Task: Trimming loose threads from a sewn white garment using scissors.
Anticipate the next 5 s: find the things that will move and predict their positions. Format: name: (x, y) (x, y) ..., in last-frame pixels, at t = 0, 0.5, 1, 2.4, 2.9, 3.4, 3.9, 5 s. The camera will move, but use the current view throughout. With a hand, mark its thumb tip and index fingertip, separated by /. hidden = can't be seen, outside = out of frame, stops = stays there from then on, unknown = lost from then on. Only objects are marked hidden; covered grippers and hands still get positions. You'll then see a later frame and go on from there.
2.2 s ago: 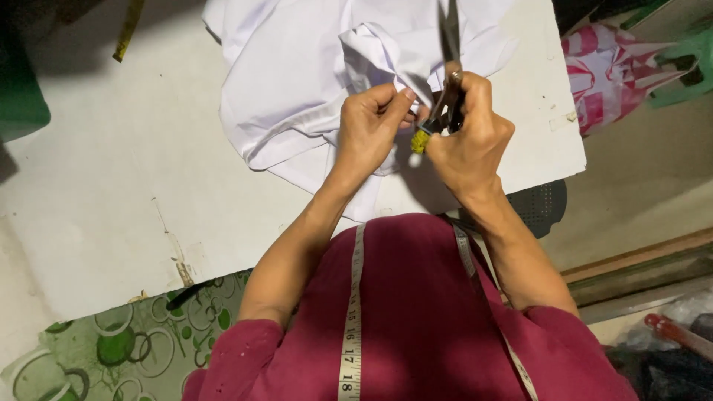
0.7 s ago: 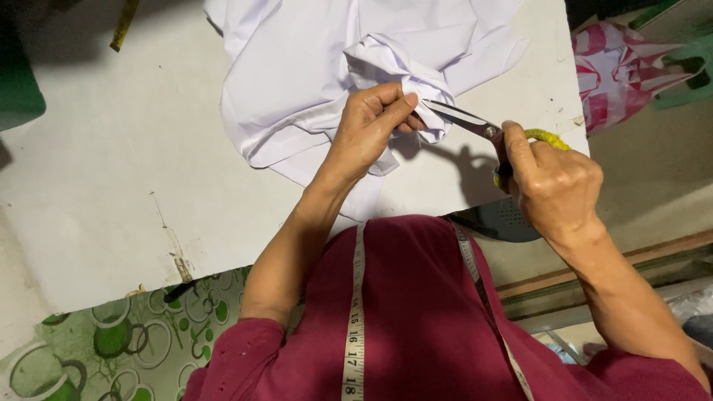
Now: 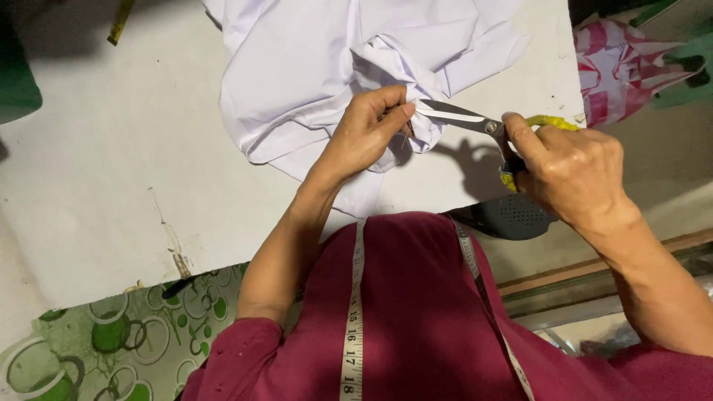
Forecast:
scissors with yellow-wrapped handles: (492, 128) (494, 127) (464, 180) (459, 174) (458, 175) (458, 175) (453, 177) (448, 178)
left hand: (416, 105)/(424, 123) (417, 111)/(423, 126) (416, 103)/(416, 102) (425, 102)/(417, 117) (429, 105)/(426, 113) (426, 102)/(420, 118) (420, 102)/(422, 113) (423, 107)/(425, 110)
right hand: (528, 143)/(510, 118) (523, 148)/(514, 118) (463, 236)/(455, 209) (450, 226)/(448, 206) (448, 216)/(450, 206) (451, 225)/(448, 206) (448, 228)/(441, 200) (440, 234)/(433, 199)

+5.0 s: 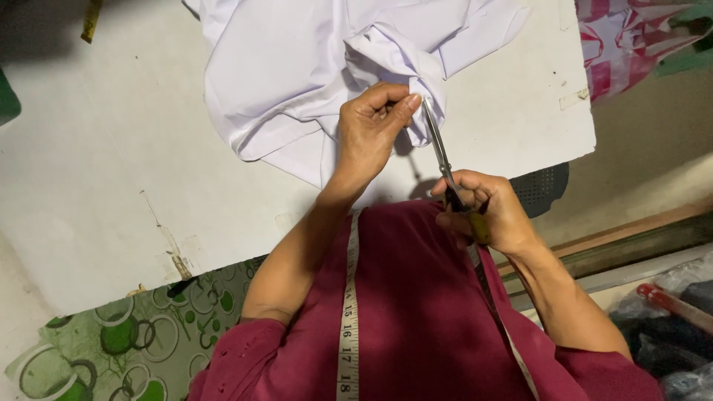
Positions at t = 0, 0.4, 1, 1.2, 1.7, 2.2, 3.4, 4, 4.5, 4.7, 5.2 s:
scissors with yellow-wrapped handles: (446, 169) (445, 170) (445, 170) (446, 171) (444, 172) (477, 151) (484, 118) (481, 125) stops
left hand: (416, 96)/(419, 99) (417, 97)/(421, 96) (420, 98)/(424, 97) (417, 96)/(422, 98) (417, 96)/(419, 99) (401, 85)/(393, 63) (395, 76)/(403, 77) (402, 78)/(410, 78) (400, 85)/(407, 83) (401, 89)/(409, 88) (406, 92)/(411, 99)
right hand: (440, 227)/(431, 192) (436, 226)/(430, 192) (441, 226)/(429, 193) (442, 231)/(432, 197) (440, 228)/(430, 195) (429, 179)/(464, 153) (467, 154)/(480, 123) (502, 163)/(494, 121) (494, 173)/(489, 129) (496, 172)/(484, 129) (506, 172)/(495, 129)

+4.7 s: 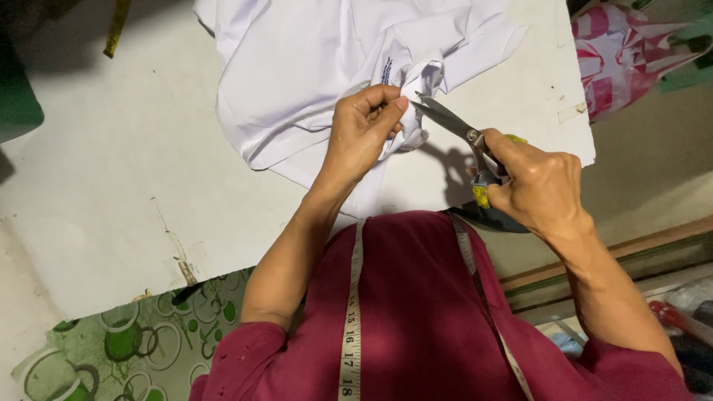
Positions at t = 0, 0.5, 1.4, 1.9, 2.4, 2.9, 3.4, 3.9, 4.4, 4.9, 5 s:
scissors with yellow-wrapped handles: (474, 137) (476, 134) (447, 176) (443, 173) (442, 171) (442, 174) (446, 171) (440, 171) (439, 172) (443, 179) (446, 179)
left hand: (402, 98)/(410, 98) (407, 101)/(412, 107) (414, 96)/(417, 100) (415, 99)/(418, 103) (417, 101)/(420, 105) (417, 102)/(420, 101) (416, 106)/(420, 107) (417, 109)/(420, 113) (418, 110)/(423, 108) (415, 104)/(421, 102) (417, 104)/(423, 104)
right hand: (496, 179)/(483, 137) (505, 179)/(494, 138) (443, 230)/(436, 202) (439, 227)/(433, 194) (436, 225)/(430, 195) (430, 228)/(427, 196) (443, 218)/(437, 188) (417, 210)/(430, 187) (413, 207)/(428, 184) (435, 230)/(430, 205) (440, 230)/(434, 205)

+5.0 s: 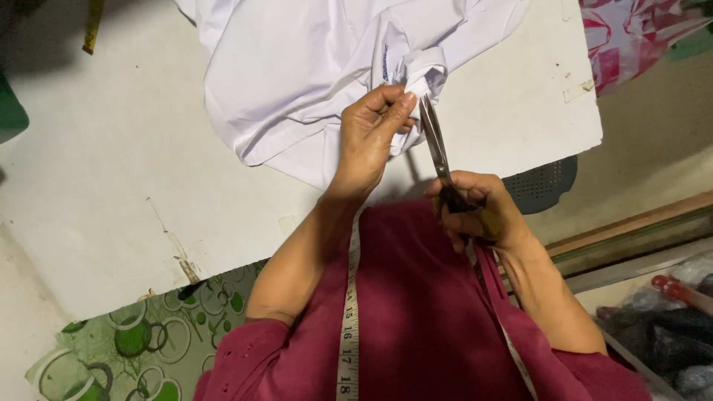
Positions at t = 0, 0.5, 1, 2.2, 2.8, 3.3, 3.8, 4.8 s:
scissors with yellow-wrapped handles: (442, 172) (445, 175) (514, 114) (475, 16) (493, 23) (460, 135) (445, 166) (440, 168)
left hand: (409, 95)/(416, 94) (415, 98)/(421, 101) (415, 103)/(416, 109) (414, 89)/(421, 87) (412, 86)/(417, 85) (408, 84)/(420, 77) (405, 78)/(412, 73) (401, 80)/(408, 88)
right hand: (438, 224)/(431, 199) (446, 226)/(437, 203) (464, 149)/(493, 102) (429, 91)/(452, 44) (423, 84)/(470, 51) (447, 204)/(443, 162) (444, 222)/(434, 193) (452, 222)/(430, 198)

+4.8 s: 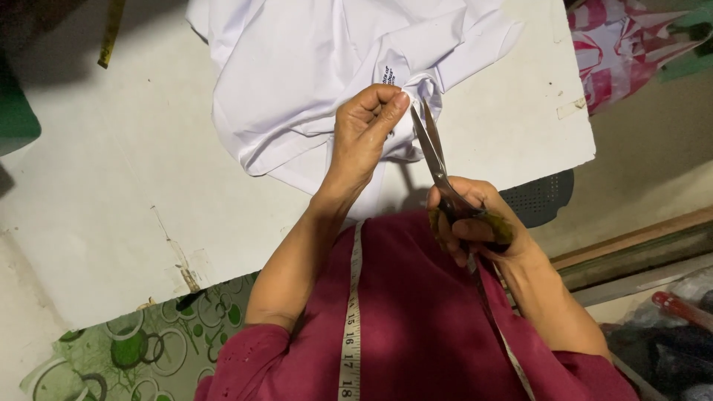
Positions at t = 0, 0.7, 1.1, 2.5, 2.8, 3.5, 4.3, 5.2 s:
scissors with yellow-wrapped handles: (440, 178) (440, 184) (443, 187) (458, 110) (456, 125) (488, 149) (468, 63) (450, 50)
left hand: (404, 95)/(410, 103) (404, 102)/(407, 110) (403, 105)/(406, 112) (433, 118)/(438, 119) (422, 104)/(429, 113) (423, 114)/(420, 99) (425, 125)/(428, 112) (398, 111)/(407, 113)
right hand: (452, 231)/(431, 208) (459, 239)/(433, 214) (462, 242)/(431, 218) (442, 124)/(457, 112) (422, 146)/(438, 126) (520, 183)/(497, 150) (432, 118)/(460, 67) (418, 108)/(436, 76)

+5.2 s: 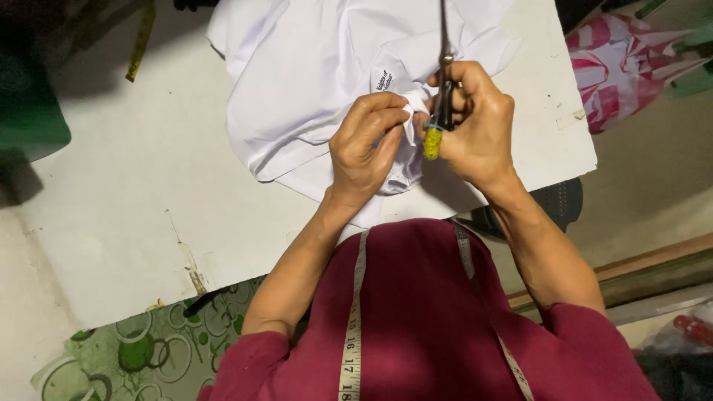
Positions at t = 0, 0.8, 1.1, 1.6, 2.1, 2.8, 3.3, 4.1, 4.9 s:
scissors with yellow-wrapped handles: (446, 61) (452, 65) (467, 60) (474, 69) (469, 73) (464, 193) (451, 197) stops
left hand: (396, 116)/(405, 118) (403, 124)/(404, 123) (405, 130)/(409, 123) (408, 130)/(413, 127) (412, 127)/(406, 132) (406, 118)/(412, 121) (408, 114)/(415, 119) (412, 120)/(418, 121) (411, 121)/(418, 126)
right hand: (416, 115)/(433, 85) (414, 114)/(438, 87) (419, 115)/(447, 86) (424, 122)/(453, 95) (420, 120)/(451, 96) (456, 254)/(453, 210) (453, 248)/(442, 223) (447, 244)/(437, 221) (452, 254)/(439, 229)

